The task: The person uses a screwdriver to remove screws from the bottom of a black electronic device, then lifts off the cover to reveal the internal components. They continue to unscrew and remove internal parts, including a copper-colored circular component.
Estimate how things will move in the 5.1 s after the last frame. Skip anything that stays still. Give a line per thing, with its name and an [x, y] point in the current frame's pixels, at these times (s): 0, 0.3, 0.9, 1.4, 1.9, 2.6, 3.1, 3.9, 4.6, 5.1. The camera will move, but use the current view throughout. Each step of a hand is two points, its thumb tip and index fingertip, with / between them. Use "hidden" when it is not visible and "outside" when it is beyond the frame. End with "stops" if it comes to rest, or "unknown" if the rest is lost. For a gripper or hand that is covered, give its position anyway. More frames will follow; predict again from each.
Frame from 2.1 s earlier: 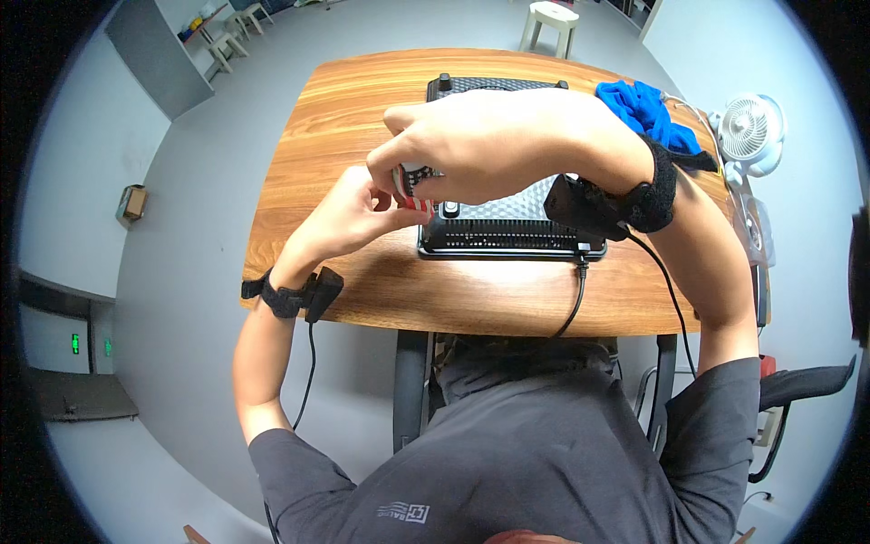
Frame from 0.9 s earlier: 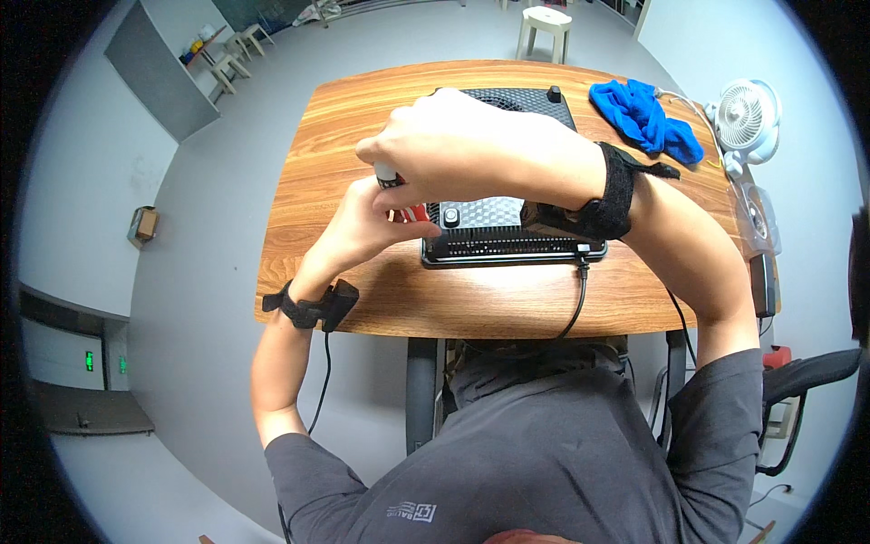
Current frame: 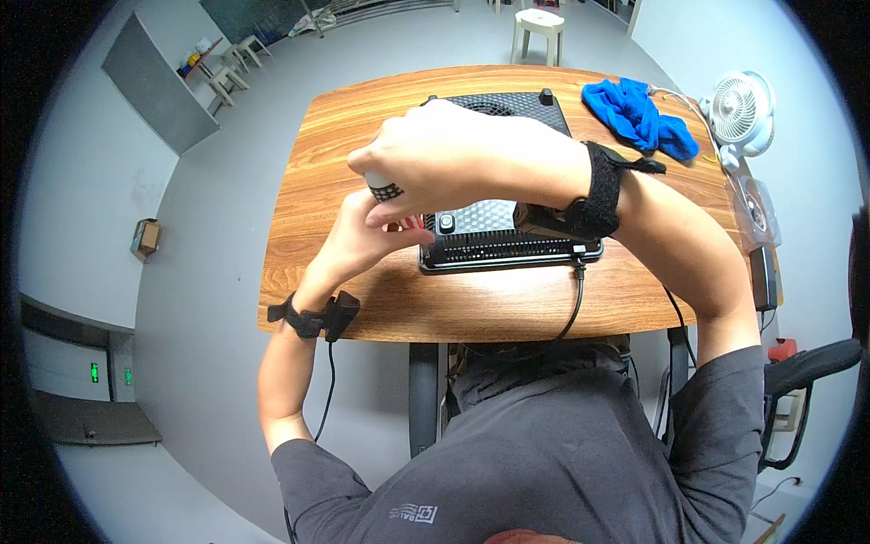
red and white screwdriver: [391, 201] [397, 202] [394, 194] [397, 193] [398, 194] [397, 201] [397, 197] [403, 194] [370, 195] [365, 177]
small metal screw: hidden hidden hidden hidden hidden hidden hidden [431, 257] [396, 250] [372, 245]
left hand: [427, 240]/[415, 218] [419, 237]/[411, 217] [418, 234]/[405, 209] [419, 231]/[404, 209] [421, 234]/[408, 209] [424, 261]/[406, 263] [424, 260]/[408, 264] [424, 258]/[404, 268] [387, 247]/[376, 247] [373, 250]/[363, 244]
right hand: [395, 202]/[387, 177] [401, 217]/[380, 188] [375, 208]/[394, 167] [377, 207]/[391, 162] [388, 203]/[393, 163] [396, 206]/[387, 173] [392, 206]/[400, 171] [394, 200]/[403, 174] [358, 194]/[370, 170] [346, 174]/[362, 147]

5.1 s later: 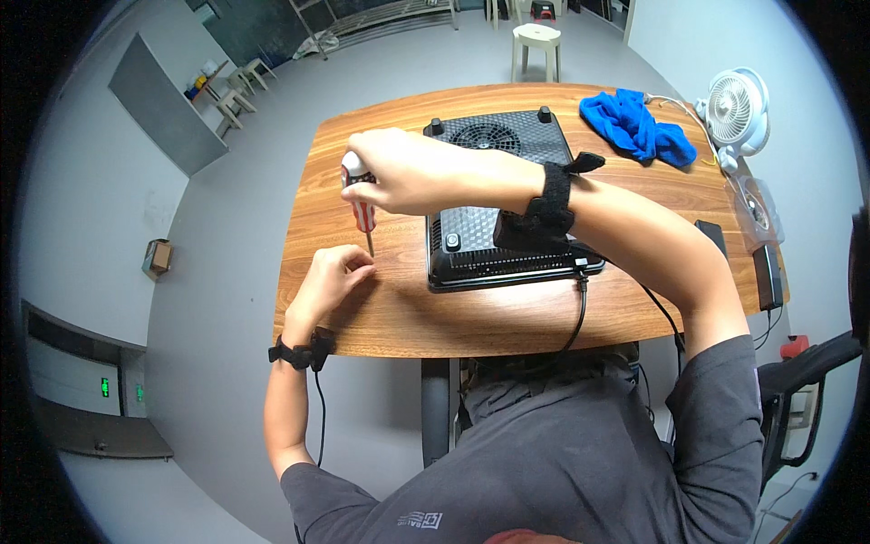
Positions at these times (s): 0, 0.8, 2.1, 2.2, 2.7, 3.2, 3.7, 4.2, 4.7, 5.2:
red and white screwdriver: [362, 200] [463, 128] [557, 54] [557, 57] [556, 61] [548, 61] [547, 69] [538, 70] stops
left hand: [375, 270]/[366, 265] [369, 248]/[361, 246] [520, 154]/[521, 122] [518, 159]/[519, 128] [523, 156]/[522, 128] [521, 152]/[520, 128] [550, 97]/[538, 91] [549, 99]/[535, 88] [551, 98]/[540, 83] [547, 100]/[535, 91]
right hand: [344, 197]/[359, 171] [459, 104]/[466, 94] [544, 48]/[557, 44] [544, 54]/[557, 48] [542, 61]/[555, 54] [536, 62]/[547, 54] [541, 63]/[551, 54] [539, 64]/[542, 54] [540, 72]/[534, 53] [541, 67]/[534, 47]

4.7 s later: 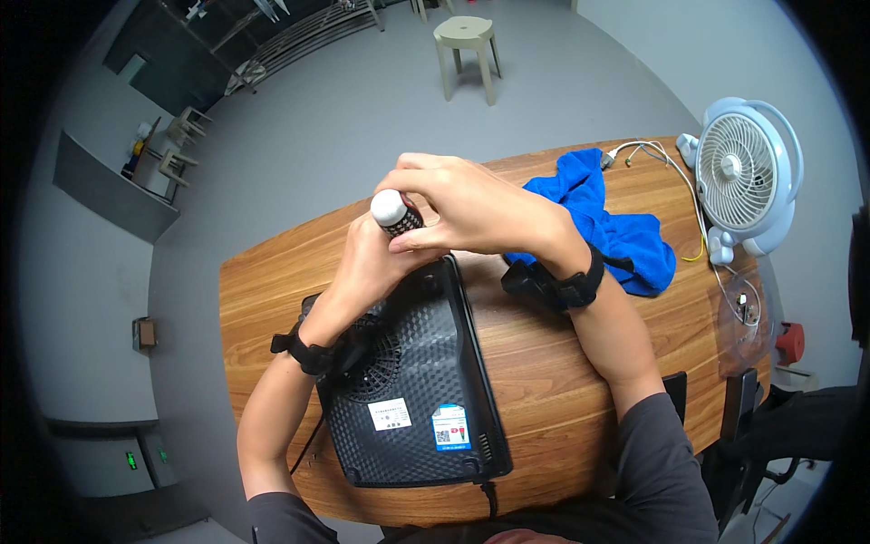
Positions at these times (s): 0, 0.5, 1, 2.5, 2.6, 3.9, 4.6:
left hand: [437, 245]/[418, 219] [433, 248]/[412, 236] stops
right hand: [396, 248]/[387, 195] [397, 237]/[380, 191] [393, 242]/[375, 189] [403, 256]/[378, 209] [403, 257]/[379, 211] [395, 244]/[371, 199] [392, 242]/[369, 195]

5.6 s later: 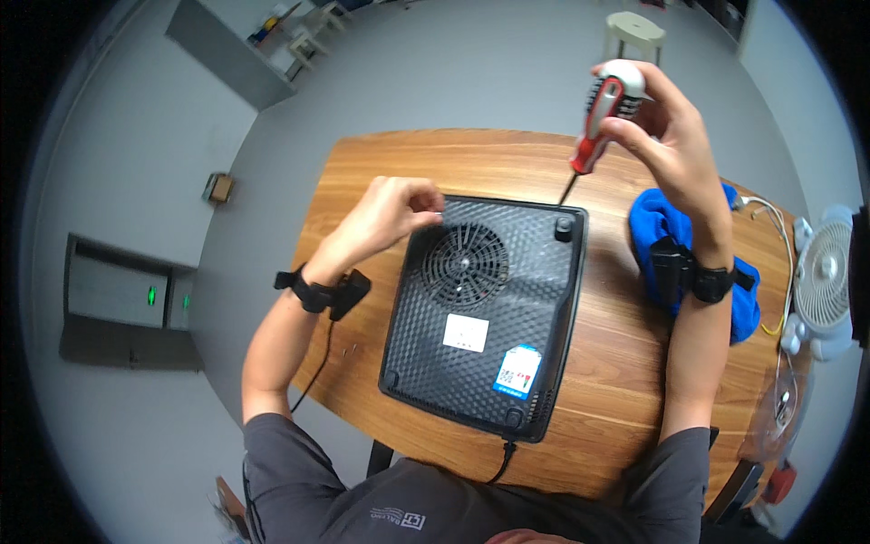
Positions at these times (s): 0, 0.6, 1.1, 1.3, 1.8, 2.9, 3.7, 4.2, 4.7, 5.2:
red and white screwdriver: [601, 125] [583, 138] [593, 140] [598, 139] [476, 101] [394, 160] [408, 164] stops
small metal screw: [440, 214] [357, 334] [349, 340] stops
left hand: [435, 218]/[432, 212] [359, 333]/[354, 328] [355, 340]/[348, 334] [342, 328]/[338, 321] [408, 233]/[401, 204] [437, 246]/[434, 195] [422, 200]/[426, 178] [420, 185]/[414, 175] [422, 183]/[416, 164] [420, 188]/[413, 167]
right hand: [600, 123]/[599, 83] [587, 131]/[581, 87] [604, 126]/[597, 83] [607, 126]/[600, 84] [474, 90]/[488, 57] [392, 172]/[394, 136] [374, 177]/[384, 150] [370, 168]/[398, 146] [382, 166]/[388, 144] [377, 171]/[388, 139]

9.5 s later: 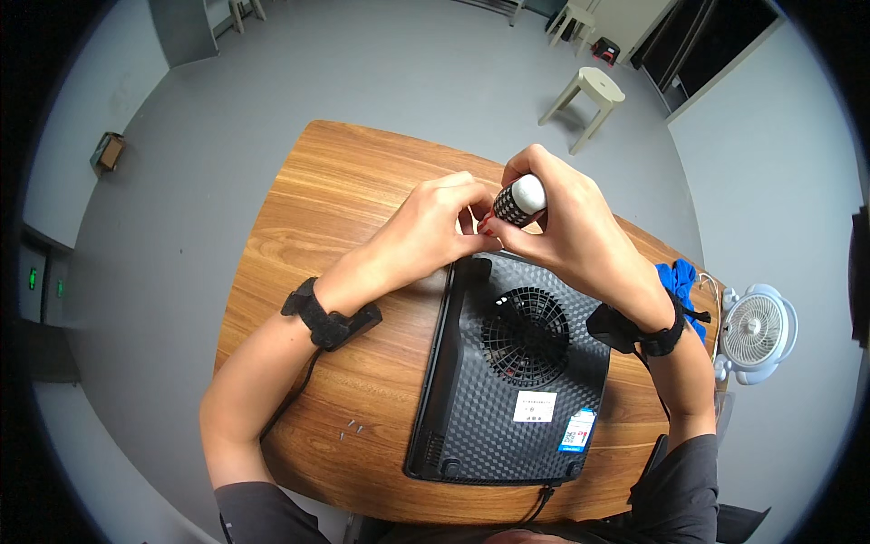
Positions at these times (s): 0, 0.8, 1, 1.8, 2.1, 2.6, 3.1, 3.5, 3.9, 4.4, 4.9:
red and white screwdriver: [514, 205] [518, 216] [512, 216] [525, 211] [622, 234] [735, 378] [681, 423] [653, 416] [647, 419] [658, 439] [658, 439]
left hand: [492, 239]/[498, 207] [483, 242]/[490, 219] [478, 243]/[484, 222] [487, 239]/[494, 216] [473, 245]/[469, 222] [501, 322]/[503, 282] [536, 472]/[583, 439] [557, 465]/[590, 434] [563, 461]/[565, 437] [565, 463]/[560, 445] [571, 466]/[568, 447]
right hand: [503, 226]/[521, 185] [495, 235]/[515, 194] [493, 240]/[507, 194] [501, 234]/[517, 186] [543, 188]/[573, 166] [653, 257]/[670, 241] [615, 316]/[627, 296] [611, 309]/[621, 299] [605, 314]/[618, 305] [609, 291]/[619, 286] [592, 273]/[604, 271]

